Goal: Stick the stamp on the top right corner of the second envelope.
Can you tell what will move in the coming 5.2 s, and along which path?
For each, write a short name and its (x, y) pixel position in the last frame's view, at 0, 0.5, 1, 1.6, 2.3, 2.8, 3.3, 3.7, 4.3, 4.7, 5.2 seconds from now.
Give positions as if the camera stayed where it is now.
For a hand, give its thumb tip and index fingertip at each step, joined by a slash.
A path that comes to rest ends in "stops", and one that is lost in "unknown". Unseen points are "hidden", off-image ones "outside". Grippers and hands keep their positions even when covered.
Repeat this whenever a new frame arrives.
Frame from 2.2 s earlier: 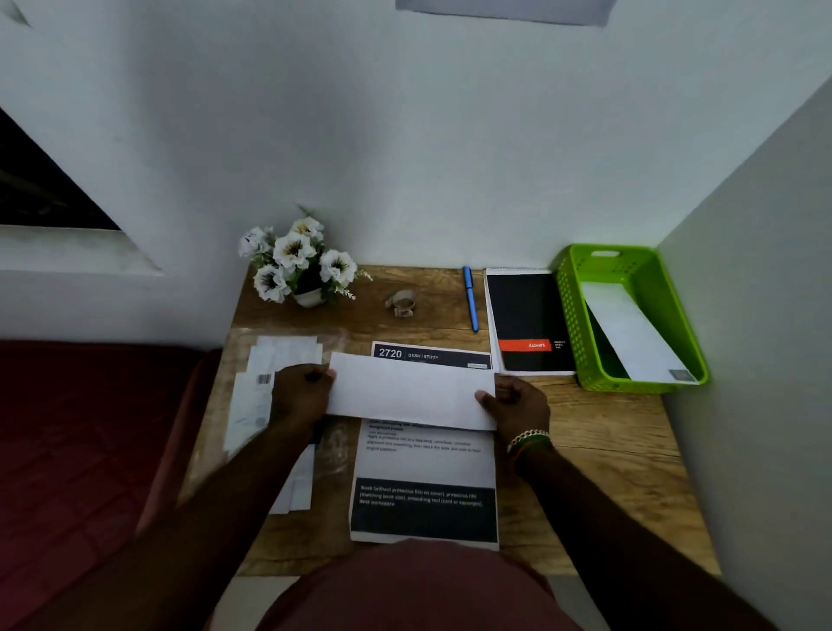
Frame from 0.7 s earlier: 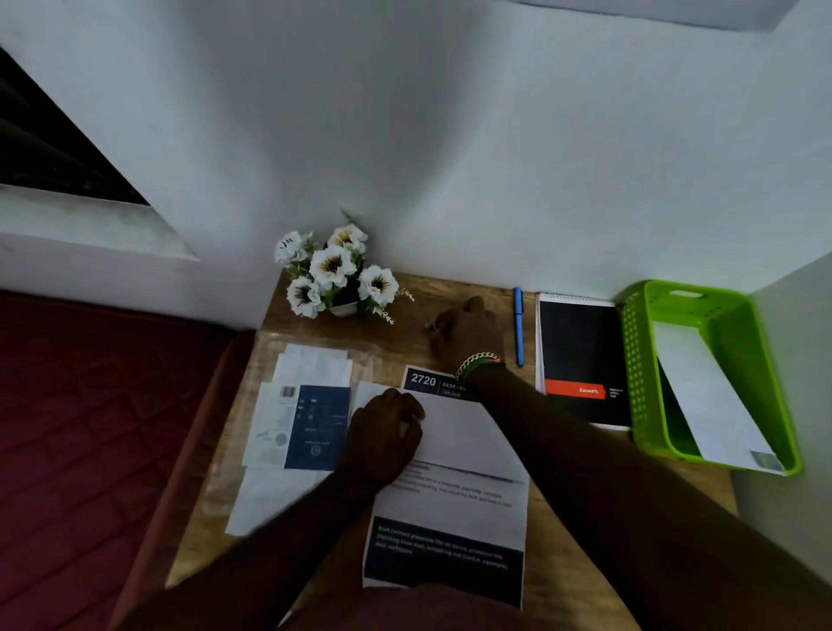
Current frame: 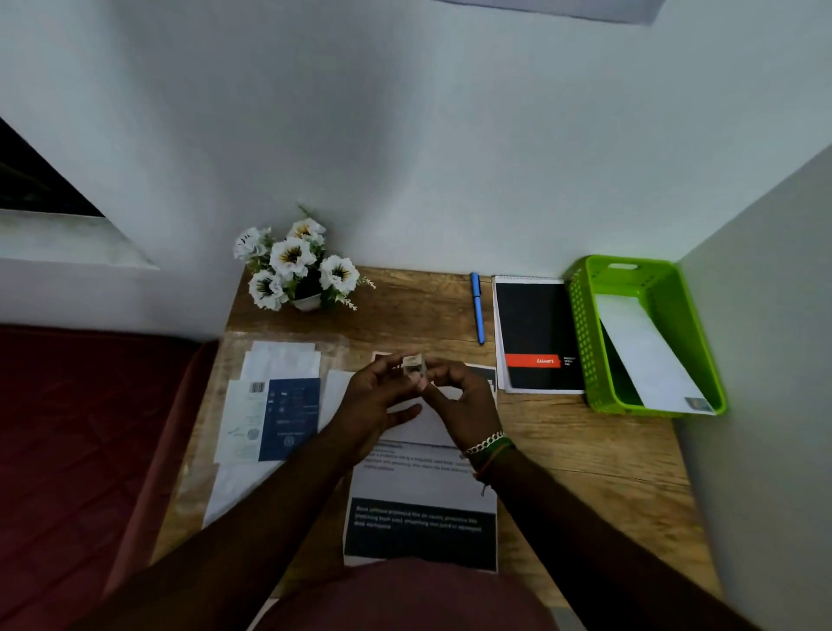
white envelope: (411, 425) (411, 425) (411, 425) (411, 425) (411, 425) (411, 425) (411, 425) (411, 425) (371, 421) (378, 423) (378, 425)
small roll of stamps: (413, 367) (408, 361) (418, 326) (416, 305) stops
small postage stamp: hidden hidden (450, 313) (469, 329) (465, 384) (473, 404) (482, 392) (474, 411) (491, 413) stops
left hand: (421, 380)/(417, 357) (421, 373)/(414, 351) (425, 339)/(419, 313) (427, 323)/(421, 289) (453, 391)/(452, 373) (475, 417)/(461, 398) (471, 386)/(474, 363) (470, 413)/(471, 398) (458, 443)/(458, 413) (473, 431)/(471, 397) (474, 430)/(480, 396)
right hand: (417, 383)/(421, 381) (418, 363)/(418, 348) (458, 317)/(456, 316) (476, 332)/(474, 334) (475, 394)/(472, 376) (484, 407)/(477, 408) (485, 394)/(485, 384) (479, 417)/(478, 417) (492, 416)/(496, 420) (481, 408)/(488, 410) (485, 407)/(490, 413)

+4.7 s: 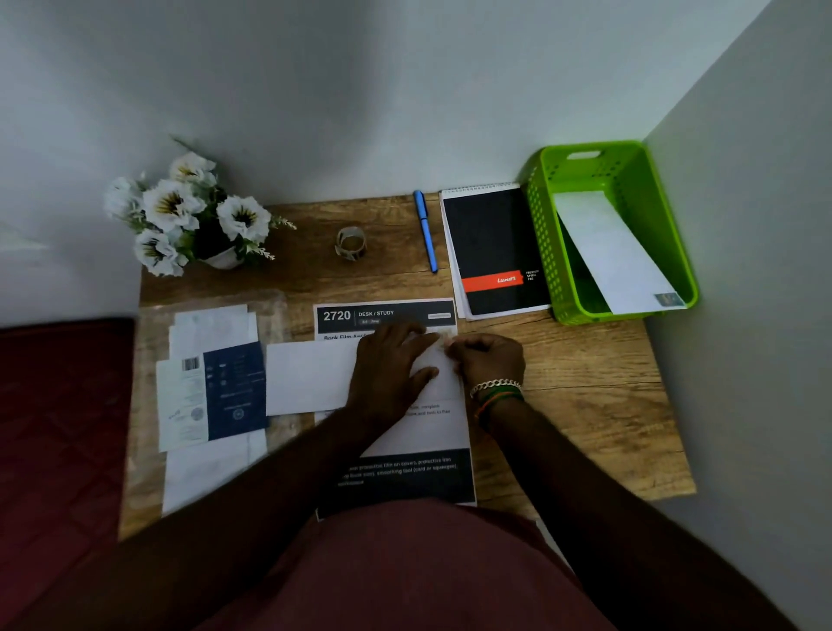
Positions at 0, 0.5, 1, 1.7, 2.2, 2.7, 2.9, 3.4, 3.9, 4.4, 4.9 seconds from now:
left hand: (436, 368)/(430, 332) (437, 366)/(439, 329) (437, 368)/(441, 330) (438, 366)/(440, 328) (437, 367)/(441, 328) (437, 367)/(427, 315) (437, 366)/(428, 315) (439, 365)/(429, 322) (437, 365)/(431, 325) (436, 364)/(435, 323) (438, 366)/(438, 329)
right hand: (441, 342)/(449, 343) (445, 340)/(451, 346) (444, 337)/(454, 346) (445, 342)/(465, 353) (443, 345)/(462, 353) (446, 355)/(453, 348) (447, 353)/(453, 351) (460, 338)/(464, 338) (446, 348)/(452, 346) stops

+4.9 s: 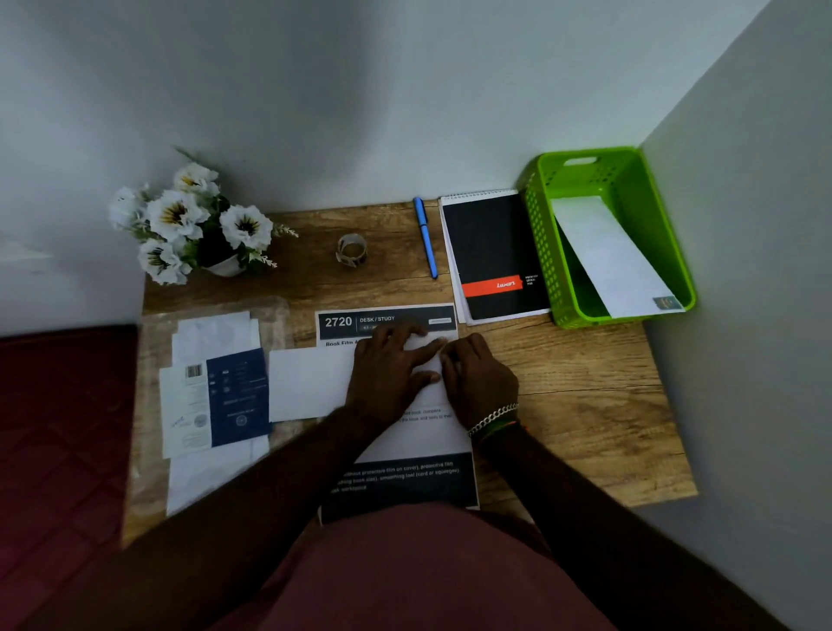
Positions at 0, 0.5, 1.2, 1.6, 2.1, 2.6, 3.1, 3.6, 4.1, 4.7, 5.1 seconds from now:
white envelope: (338, 380) (340, 380) (345, 381) (337, 379) (343, 378) (341, 378) (339, 376) (337, 374) (337, 375) (343, 372) (368, 374)
left hand: (439, 371)/(439, 334) (443, 365)/(439, 334) (442, 350)/(439, 345) (430, 357)/(438, 336) (442, 352)/(438, 340) (442, 351)/(437, 338) (441, 357)/(435, 334) (438, 351)/(436, 333) (434, 354)/(424, 327) (440, 356)/(435, 325) (320, 394)/(280, 360)
right hand: (445, 358)/(452, 355) (476, 342)/(474, 353) (452, 350)/(467, 352) (444, 354)/(464, 359) (451, 353)/(465, 358) (450, 345)/(465, 354) (450, 332)/(463, 350) (438, 353)/(463, 362) (440, 334)/(465, 356) (446, 357)/(465, 363) (455, 383)/(460, 375)

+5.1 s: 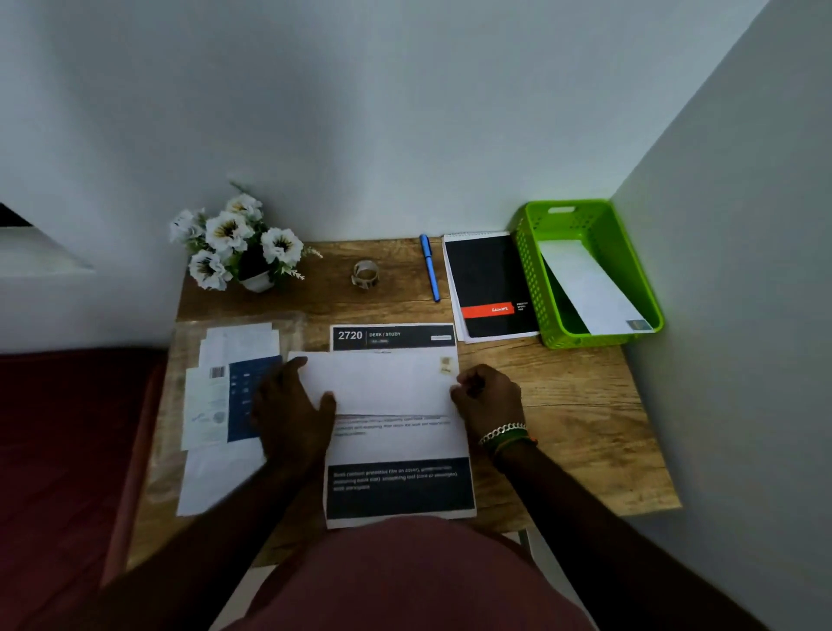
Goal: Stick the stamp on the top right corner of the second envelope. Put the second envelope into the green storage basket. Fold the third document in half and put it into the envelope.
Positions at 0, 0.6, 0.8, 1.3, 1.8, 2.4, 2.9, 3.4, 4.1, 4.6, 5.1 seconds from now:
white envelope: (376, 381) (427, 351) (514, 308) (604, 284) (599, 274) (596, 286) stops
left hand: (331, 397)/(298, 364) (398, 298)/(408, 269) (507, 205)/(521, 183) (630, 330)/(592, 299) (620, 324)/(600, 307) (388, 371)/(354, 308) (369, 378)/(362, 322) (367, 392)/(355, 367) (367, 382)/(372, 359) (386, 385)/(383, 364) (389, 382)/(388, 354)
right hand: (454, 391)/(459, 383) (483, 353)/(483, 339) (548, 351)/(543, 346) (636, 305)/(639, 309) (625, 313)/(627, 309) (439, 362)/(440, 328) (430, 364)/(428, 328) (438, 382)/(429, 363) (402, 364)/(409, 349) (404, 372)/(405, 354) (404, 369)/(407, 361)

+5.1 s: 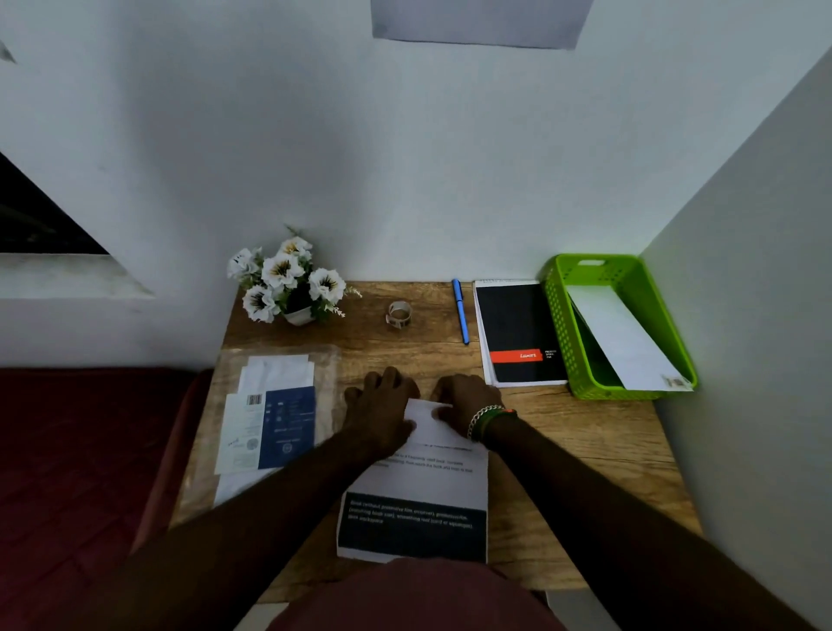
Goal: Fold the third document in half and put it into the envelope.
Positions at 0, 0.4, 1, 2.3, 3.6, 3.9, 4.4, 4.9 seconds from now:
printed document with dark bands: (419, 476) (418, 472) (424, 458) (416, 438) (422, 451) (439, 449) (420, 440) (428, 448)
left hand: (416, 422)/(416, 393) (427, 389)/(424, 394) (417, 387)/(415, 391) (408, 433)/(410, 385) (413, 401)/(404, 412) (362, 391)/(361, 398) (391, 395)/(389, 399) (393, 455)/(390, 437)
right hand: (431, 409)/(434, 401) (431, 395)/(434, 398) (431, 384)/(437, 387) (437, 413)/(442, 387) (427, 404)/(436, 406) (449, 406)/(458, 407) (466, 406)/(469, 405) (480, 444)/(479, 437)

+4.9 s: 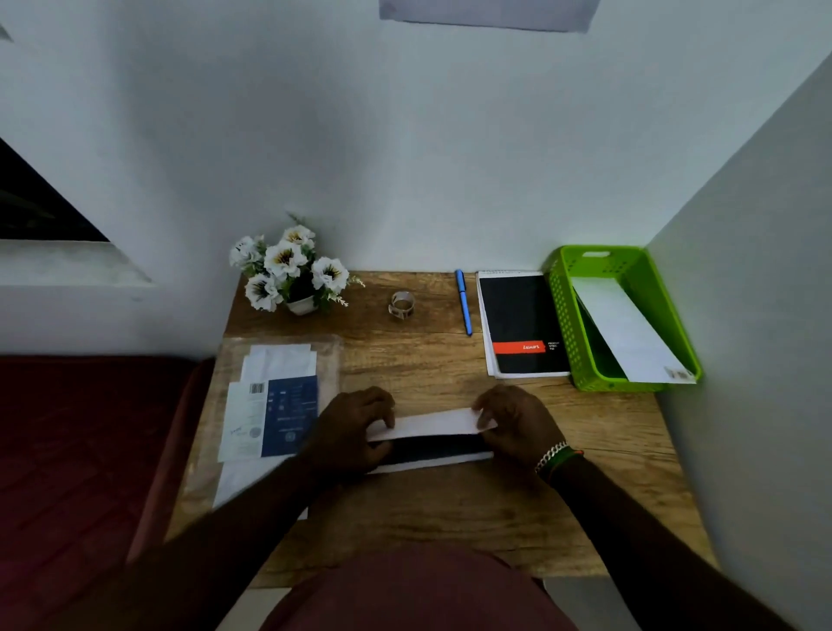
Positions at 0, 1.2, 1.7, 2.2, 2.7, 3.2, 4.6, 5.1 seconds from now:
printed document with dark bands: (430, 438) (441, 421) (430, 414) stops
left hand: (396, 445)/(393, 426) (403, 393)/(394, 397) (395, 386)/(394, 392) (404, 391)/(402, 369) (404, 421)/(410, 398) (258, 490)/(258, 477) (227, 518)/(210, 496) (212, 536)/(206, 501)
right hand: (483, 434)/(482, 427) (459, 400)/(462, 403) (469, 397)/(472, 396) (467, 405)/(466, 392) (456, 419)/(450, 399) (336, 468)/(331, 462) (266, 523)/(271, 508) (265, 513)/(278, 504)

